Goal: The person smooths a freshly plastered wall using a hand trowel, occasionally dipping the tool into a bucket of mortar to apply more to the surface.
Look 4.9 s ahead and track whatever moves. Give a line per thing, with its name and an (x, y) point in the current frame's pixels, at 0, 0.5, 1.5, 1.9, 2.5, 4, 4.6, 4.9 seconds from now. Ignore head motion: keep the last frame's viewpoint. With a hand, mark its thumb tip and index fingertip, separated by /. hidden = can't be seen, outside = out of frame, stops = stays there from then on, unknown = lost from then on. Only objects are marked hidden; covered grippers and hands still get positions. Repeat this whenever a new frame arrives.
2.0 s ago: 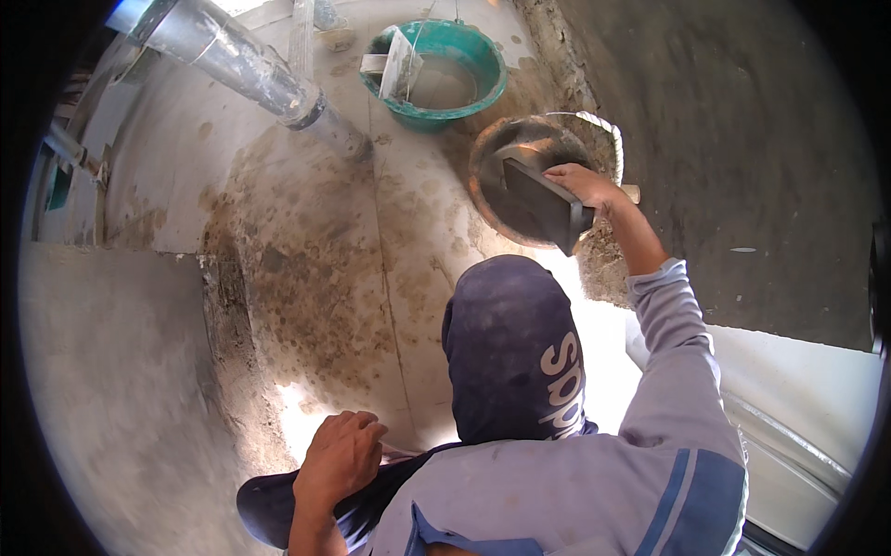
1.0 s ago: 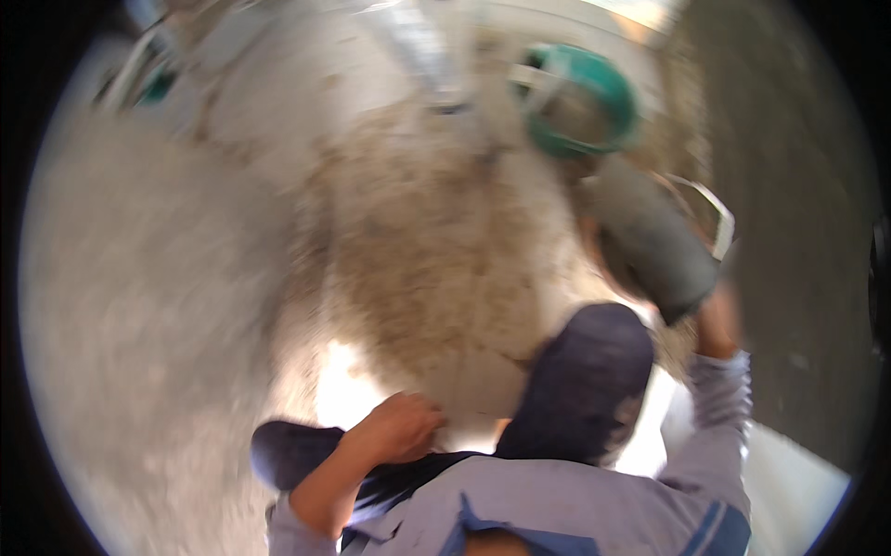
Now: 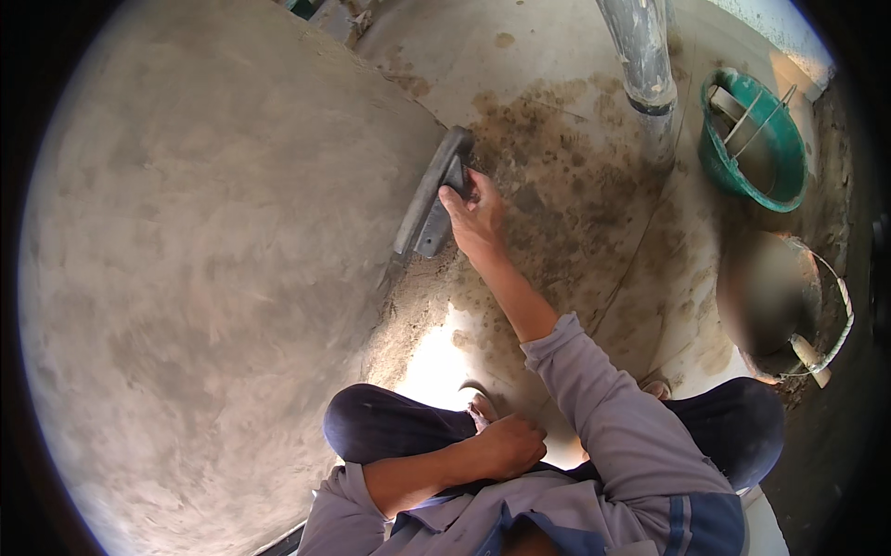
dark gray rectangular plastering float: (434, 193) (434, 221) (425, 160) (457, 208) (429, 265) (342, 227) (351, 149) (306, 129)
left hand: (533, 460)/(524, 455) (536, 459)/(523, 457) (519, 457)/(513, 454) (519, 462)/(514, 458) (521, 462)/(512, 460) (517, 457)/(511, 453) (525, 455)/(517, 450) (516, 450)/(511, 444)
right hand: (443, 186)/(457, 172) (440, 221)/(452, 204) (422, 164)/(454, 134) (465, 199)/(490, 178) (440, 255)/(466, 225) (361, 232)/(353, 197) (366, 172)/(366, 128) (333, 169)/(322, 124)

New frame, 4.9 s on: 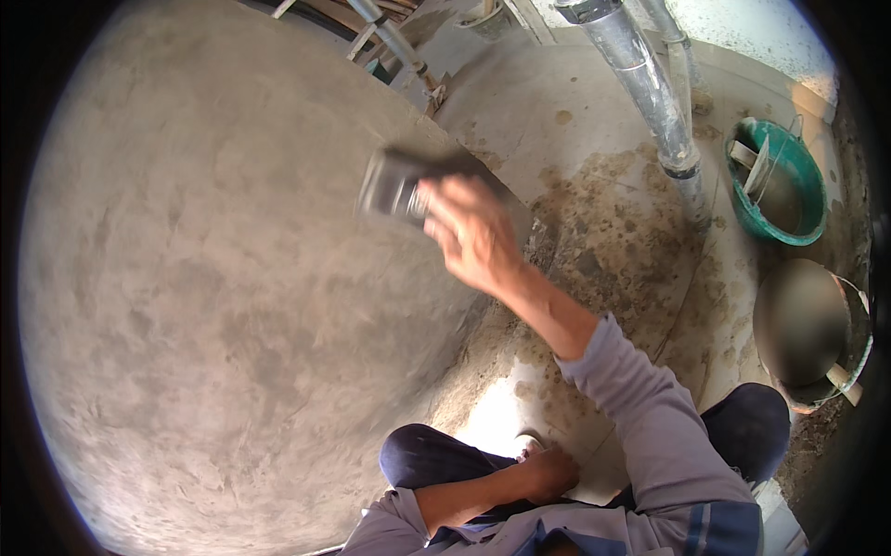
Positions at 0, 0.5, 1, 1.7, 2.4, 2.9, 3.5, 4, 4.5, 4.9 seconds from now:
dark gray rectangular plastering float: (415, 192) (410, 131) (584, 239) (789, 354) (818, 328) (535, 173) (466, 222) (432, 226) (434, 230) (430, 148)
left hand: (562, 490)/(559, 485) (568, 490)/(565, 485) (518, 475)/(544, 468) (480, 438)/(500, 423) (473, 408)/(498, 394) (272, 401)/(237, 397) (279, 396)/(235, 397) (279, 397)/(234, 399) unknown
right hand: (434, 225)/(429, 189) (426, 142)/(427, 96) (576, 227)/(552, 182) (800, 331)/(791, 331) (828, 322)/(814, 305) (543, 192)/(546, 148) (478, 241)/(471, 208) (451, 248)/(443, 211) (455, 247)/(444, 214) (446, 167)/(450, 120)

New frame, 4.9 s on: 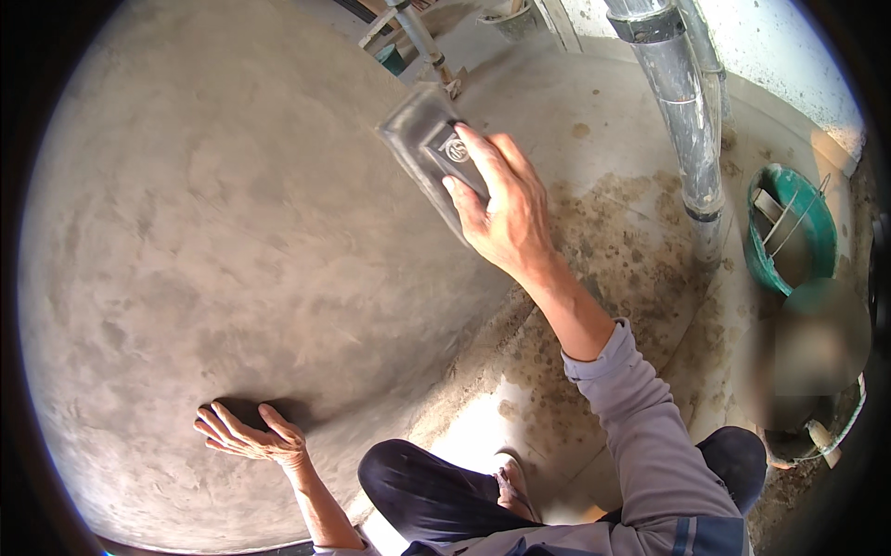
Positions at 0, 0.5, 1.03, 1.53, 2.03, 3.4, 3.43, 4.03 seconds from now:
dark gray rectangular plastering float: (440, 160) (492, 185) (448, 129) (385, 88) (514, 202) (523, 261) (520, 261) (525, 271)
right hand: (455, 182)/(466, 130) (527, 203)/(505, 167) (478, 125)/(443, 129) (450, 71)/(399, 77) (528, 202)/(496, 210) (536, 246)/(544, 246) (533, 244)/(542, 244) (534, 260)/(547, 260)

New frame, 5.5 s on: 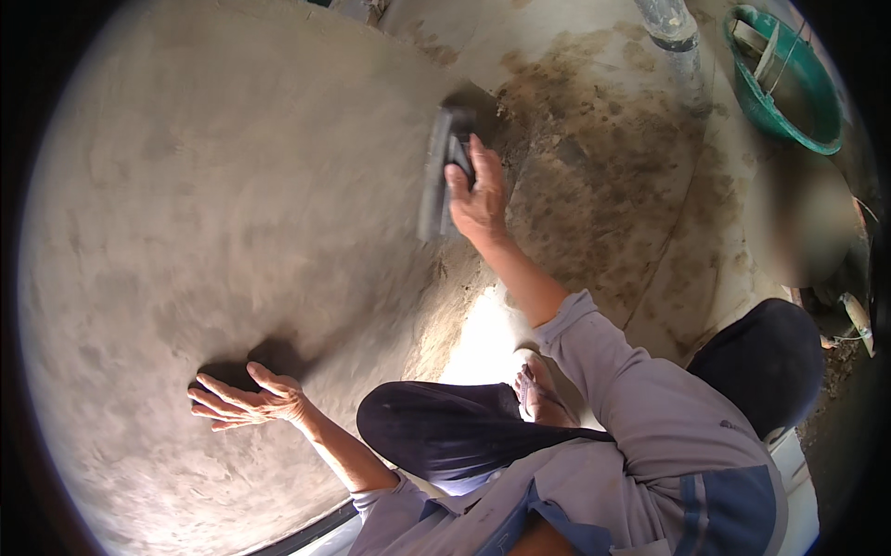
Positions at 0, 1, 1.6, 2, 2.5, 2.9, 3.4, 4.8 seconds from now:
dark gray rectangular plastering float: (445, 172) (470, 178) (406, 191) (390, 191) (545, 113) (519, 141) (386, 162) (493, 32)
left hand: (247, 362)/(196, 372) (244, 363)/(201, 367) (243, 366)/(205, 371) (244, 366)/(205, 370) (425, 352)/(410, 305) (549, 412)/(560, 372) (527, 395)/(535, 367) (533, 396)/(553, 377)
right hand: (449, 169)/(471, 139) (473, 176)/(493, 148) (409, 185)/(422, 145) (390, 189)/(402, 143) (570, 81)/(562, 66) (523, 126)/(542, 111) (398, 146)/(417, 88) (449, 6)/(459, 21)

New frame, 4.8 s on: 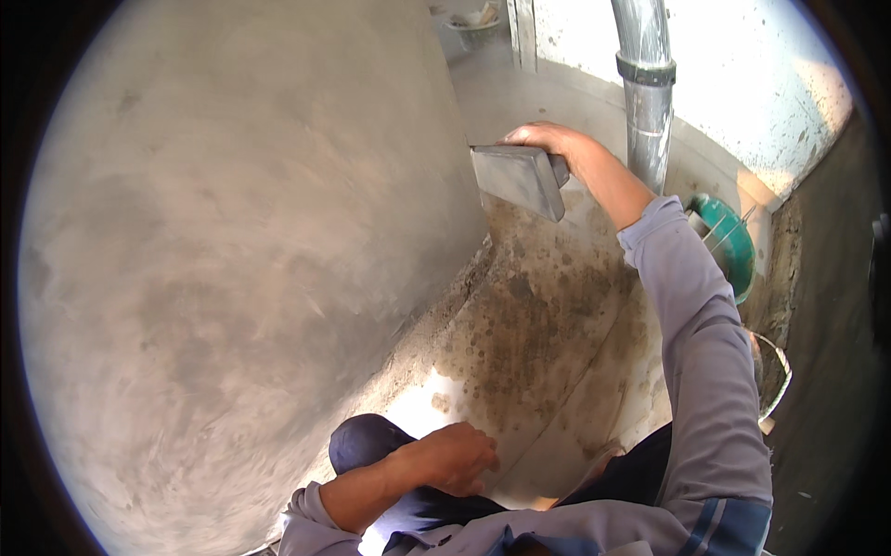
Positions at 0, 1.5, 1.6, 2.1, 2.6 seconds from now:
dark gray rectangular plastering float: (518, 178) outside (493, 49) (505, 236) (467, 228)
left hand: (476, 481)/(491, 467) (472, 473)/(490, 462) (470, 478)/(488, 467) (465, 486)/(482, 480) (462, 487)/(467, 483)
right hand: (499, 142)/(496, 156) outside (491, 20)/(467, 4) (516, 226)/(533, 204) (480, 216)/(503, 205)

